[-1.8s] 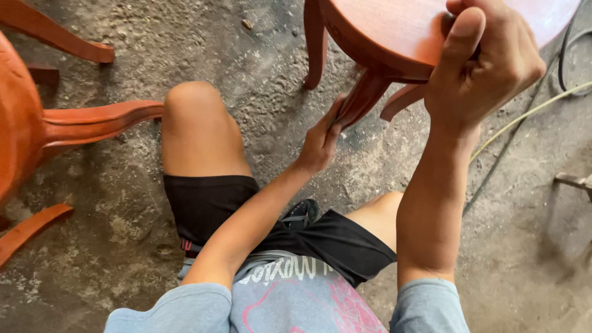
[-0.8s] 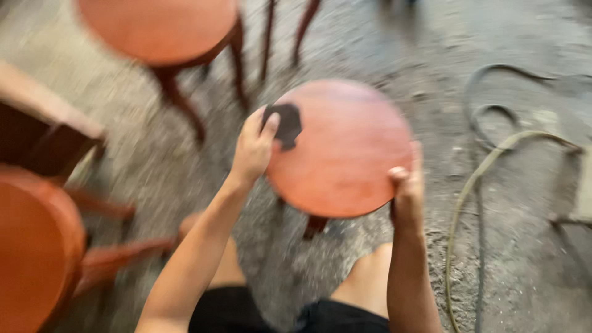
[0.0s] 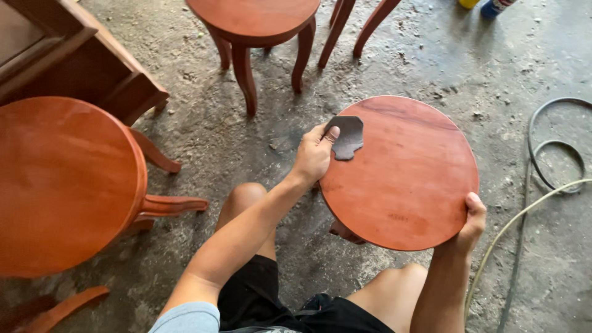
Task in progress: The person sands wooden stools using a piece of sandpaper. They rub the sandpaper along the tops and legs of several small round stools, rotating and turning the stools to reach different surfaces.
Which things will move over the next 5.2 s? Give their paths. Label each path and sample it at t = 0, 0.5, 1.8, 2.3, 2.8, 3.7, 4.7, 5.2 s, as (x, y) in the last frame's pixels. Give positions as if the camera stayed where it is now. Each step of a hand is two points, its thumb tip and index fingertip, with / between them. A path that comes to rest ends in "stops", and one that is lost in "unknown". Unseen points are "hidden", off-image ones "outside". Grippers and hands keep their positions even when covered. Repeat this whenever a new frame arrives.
round red-brown wooden stool: (400, 172) (278, 132) (219, 233) stops
round red-brown wooden stool: (359, 14) (359, 14) (359, 14) (359, 14) (359, 14) (283, 126) (263, 33) (269, 47)
dark piece of sandpaper: (345, 136) (241, 105) (472, 252) (407, 242) (407, 197) (384, 133) (331, 76) (292, 66)
left hand: (335, 127)/(339, 124) (232, 93)/(238, 96) unknown
right hand: (471, 196)/(456, 177) (375, 167)/(368, 143) (474, 255)/(468, 250) (412, 247)/(410, 241) (405, 201)/(407, 199) (391, 135)/(388, 125) (335, 77)/(328, 67) (297, 78)/(296, 61)

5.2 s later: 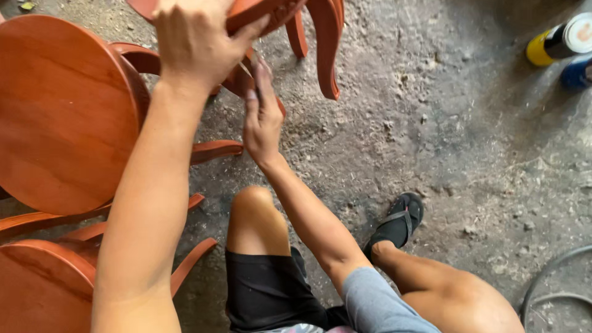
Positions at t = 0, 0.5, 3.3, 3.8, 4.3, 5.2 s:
round red-brown wooden stool: (231, 11) (230, 16) hidden hidden (250, 29) (256, 9)
dark piece of sandpaper: (250, 69) (268, 105) (275, 64) (313, 120) (345, 118) (288, 119)
left hand: (261, 25)/outside (254, 37)/outside unknown
right hand: (253, 93)/(260, 64) (250, 107)/(260, 84) (290, 84)/(269, 74) (327, 138)/(314, 126) (355, 115)/(345, 107) (288, 124)/(277, 115)

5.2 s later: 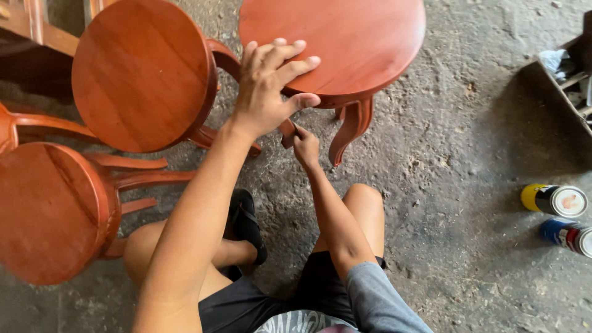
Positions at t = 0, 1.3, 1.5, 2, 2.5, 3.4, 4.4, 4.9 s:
round red-brown wooden stool: (333, 37) (327, 47) (325, 59) (328, 77) (348, 90) (370, 76) (414, 67) (368, 72)
dark piece of sandpaper: (296, 130) (314, 150) (330, 117) hidden hidden (356, 148) (300, 41) (304, 63)
left hand: (317, 104)/(310, 60) (310, 153)/(319, 141) (332, 117)/(337, 106) (352, 106)/(366, 110) (333, 150)/(339, 162) (363, 156)/(352, 141) (283, 33)/(297, 37) (288, 50)/(298, 51)
right hand: (294, 134)/(290, 122) (349, 67)/(348, 51) (349, 69)/(347, 54) (362, 70)/(363, 49) (385, 71)/(393, 51) (415, 57)/(421, 40) (430, 109)/(456, 83) (434, 96)/(437, 78)

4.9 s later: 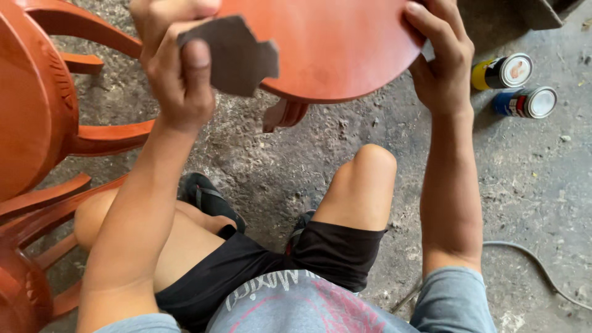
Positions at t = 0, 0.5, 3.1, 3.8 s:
round red-brown wooden stool: (324, 37) (358, 36) (321, 57) (327, 49)
dark piece of sandpaper: (231, 56) (309, 87) (286, 117) (266, 57)
left hand: (199, 51)/(213, 34) (301, 69)/(302, 39) (281, 106)/(280, 115) (230, 65)/(232, 78)
right hand: (408, 39)/(413, 17) outside (399, 46)/(408, 52) (421, 101)/(380, 72)

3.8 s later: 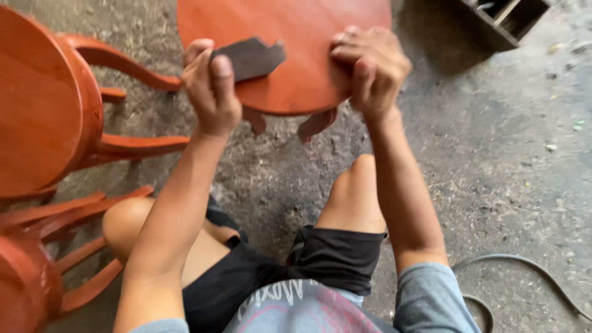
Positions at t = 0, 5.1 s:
round red-brown wooden stool: (287, 42) (283, 63)
dark piece of sandpaper: (248, 59) (345, 44)
left hand: (220, 64)/(228, 81) (250, 39)/(212, 12)
right hand: (360, 61)/(336, 56) (362, 57)/(367, 50)

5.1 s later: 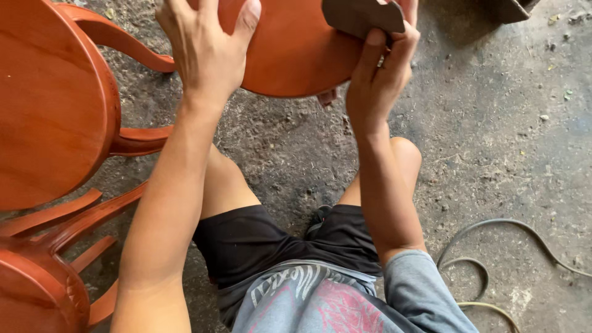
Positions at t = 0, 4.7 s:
round red-brown wooden stool: (291, 37) (345, 12)
dark piece of sandpaper: (363, 17) (337, 91)
left hand: (252, 7)/outside (322, 31)/(298, 10)
right hand: (381, 31)/(386, 24) (346, 99)/(347, 90)

